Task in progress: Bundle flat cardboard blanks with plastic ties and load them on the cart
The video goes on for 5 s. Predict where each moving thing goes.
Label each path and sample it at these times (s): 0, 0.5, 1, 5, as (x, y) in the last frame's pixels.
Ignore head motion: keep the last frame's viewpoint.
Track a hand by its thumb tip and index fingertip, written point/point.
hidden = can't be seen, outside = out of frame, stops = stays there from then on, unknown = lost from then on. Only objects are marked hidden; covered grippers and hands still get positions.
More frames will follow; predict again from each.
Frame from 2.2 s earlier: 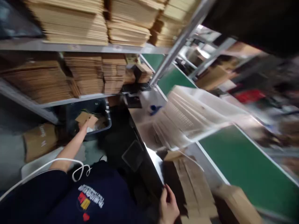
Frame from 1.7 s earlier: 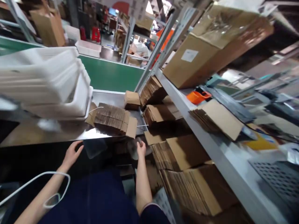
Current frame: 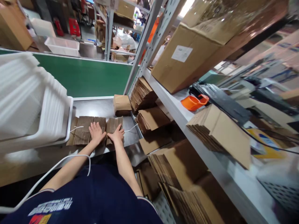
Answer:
thick stack of flat cardboard blanks: (113, 129) (125, 130) (133, 127) (119, 136)
left hand: (104, 132)/(97, 123) (108, 133)/(98, 122) (105, 140)/(112, 126) (114, 136)/(106, 134)
right hand: (108, 134)/(122, 124) (120, 139)/(131, 126) (130, 131)/(141, 120) (127, 137)/(128, 133)

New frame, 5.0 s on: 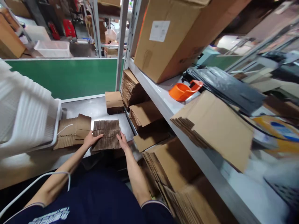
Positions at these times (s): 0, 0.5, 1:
thick stack of flat cardboard blanks: (107, 134) (113, 191) outside
right hand: (117, 135)/(119, 131) (86, 214)/(113, 192) outside

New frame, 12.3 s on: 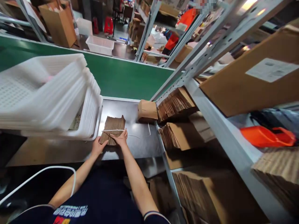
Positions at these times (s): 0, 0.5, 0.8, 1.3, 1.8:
smaller stack of flat cardboard blanks: (113, 130) (120, 132) (129, 141) (121, 142) (124, 144)
left hand: (107, 140)/(104, 138) (110, 134)/(108, 126) (111, 147)/(119, 145) (118, 152)/(127, 137) (118, 153)/(125, 138)
right hand: (111, 136)/(126, 128) (128, 136)/(135, 131) unknown

